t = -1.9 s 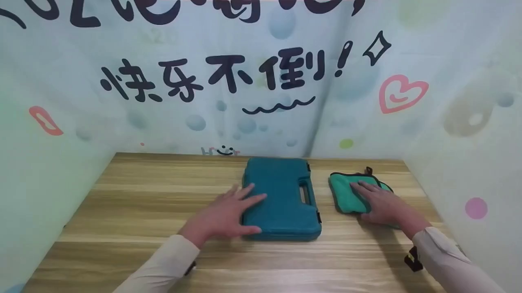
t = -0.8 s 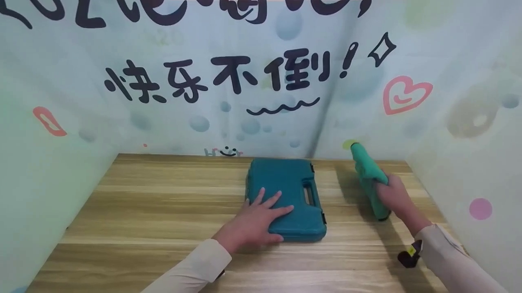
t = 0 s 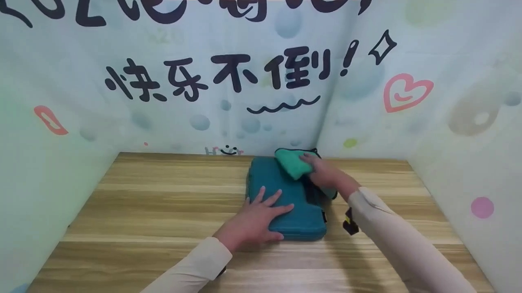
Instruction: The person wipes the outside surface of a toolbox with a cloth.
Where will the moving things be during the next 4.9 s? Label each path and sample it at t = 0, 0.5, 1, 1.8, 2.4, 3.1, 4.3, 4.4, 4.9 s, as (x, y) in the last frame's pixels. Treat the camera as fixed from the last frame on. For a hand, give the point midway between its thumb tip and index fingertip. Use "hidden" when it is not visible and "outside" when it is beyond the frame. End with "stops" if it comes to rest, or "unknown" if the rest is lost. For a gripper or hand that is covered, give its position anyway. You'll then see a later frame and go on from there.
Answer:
green cloth with dark trim: (300, 166) (298, 166) (295, 165) (270, 164) (269, 164) (266, 177) (284, 178) (287, 174) (290, 167)
right hand: (305, 156) (300, 159) (297, 159) (266, 159) (266, 160) (262, 177) (288, 176) (291, 173) (295, 165)

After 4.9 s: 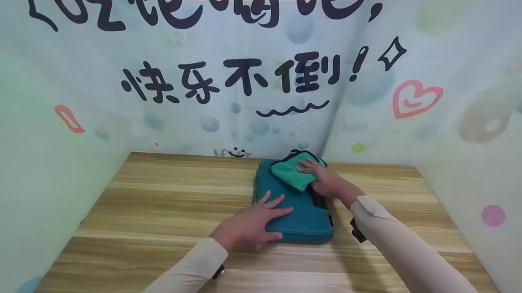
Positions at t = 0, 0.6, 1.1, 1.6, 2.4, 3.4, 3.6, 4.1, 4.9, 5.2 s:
green cloth with dark trim: (298, 170) (298, 172) (297, 182) (293, 192) (288, 195) (286, 196) (283, 202) (278, 214) (284, 218) (293, 218)
left hand: (287, 217) (274, 207) (275, 208) (274, 210) (274, 209) (271, 209) (271, 210) (272, 203) (273, 204) (266, 208)
right hand: (303, 168) (303, 171) (302, 181) (296, 191) (291, 194) (288, 196) (282, 202) (275, 215) (289, 219) (295, 219)

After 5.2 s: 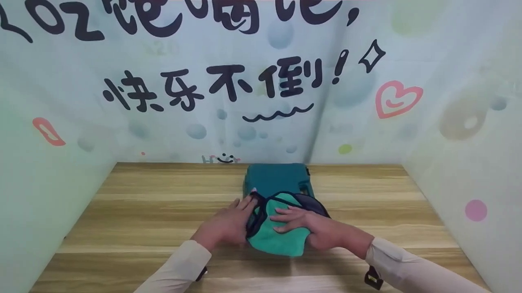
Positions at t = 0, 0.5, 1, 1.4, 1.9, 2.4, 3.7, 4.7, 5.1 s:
green cloth with dark trim: (282, 223) (299, 222) (309, 220) (310, 220) (317, 221) (316, 222) (315, 202) (309, 193) (311, 199)
right hand: (284, 224) (299, 218) (308, 209) (311, 211) (318, 213) (318, 214) (315, 196) (312, 188) (316, 196)

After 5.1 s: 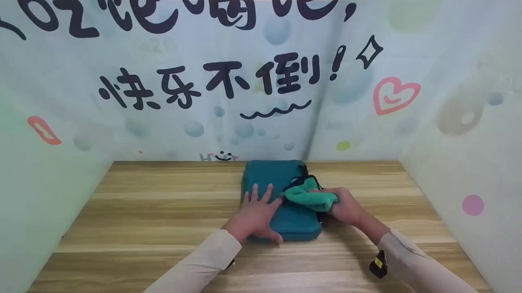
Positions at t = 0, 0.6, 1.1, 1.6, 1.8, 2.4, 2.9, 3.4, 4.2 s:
green cloth with dark trim: (309, 195) (328, 166) (311, 163) (314, 171) (315, 176) (319, 192) (322, 200) (325, 211) (322, 199)
right hand: (314, 193) (331, 165) (316, 170) (311, 178) (311, 179) (316, 197) (319, 206) (322, 218) (319, 205)

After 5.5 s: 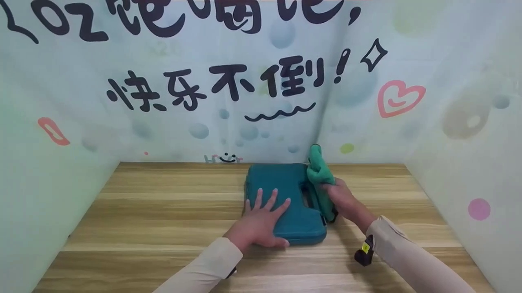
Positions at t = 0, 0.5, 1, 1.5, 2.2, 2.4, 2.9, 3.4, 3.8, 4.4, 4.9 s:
green cloth with dark trim: (321, 178) (317, 170) (311, 167) (305, 165) (292, 164) (285, 164) (263, 164) (241, 169) (239, 169) (264, 163) (290, 162)
right hand: (317, 179) (315, 171) (310, 165) (310, 163) (298, 160) (292, 161) (272, 159) (248, 162) (248, 163) (273, 161) (298, 159)

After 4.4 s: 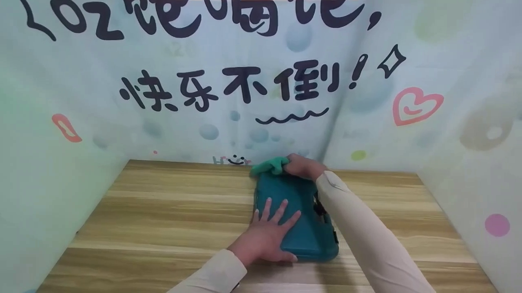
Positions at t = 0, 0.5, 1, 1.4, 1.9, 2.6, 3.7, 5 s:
green cloth with dark trim: (273, 167) (299, 167) (302, 168) (287, 168) (266, 169) (272, 169) (319, 175) (337, 215)
right hand: (282, 166) (308, 164) (309, 167) (296, 165) (276, 167) (279, 168) (320, 174) (330, 206)

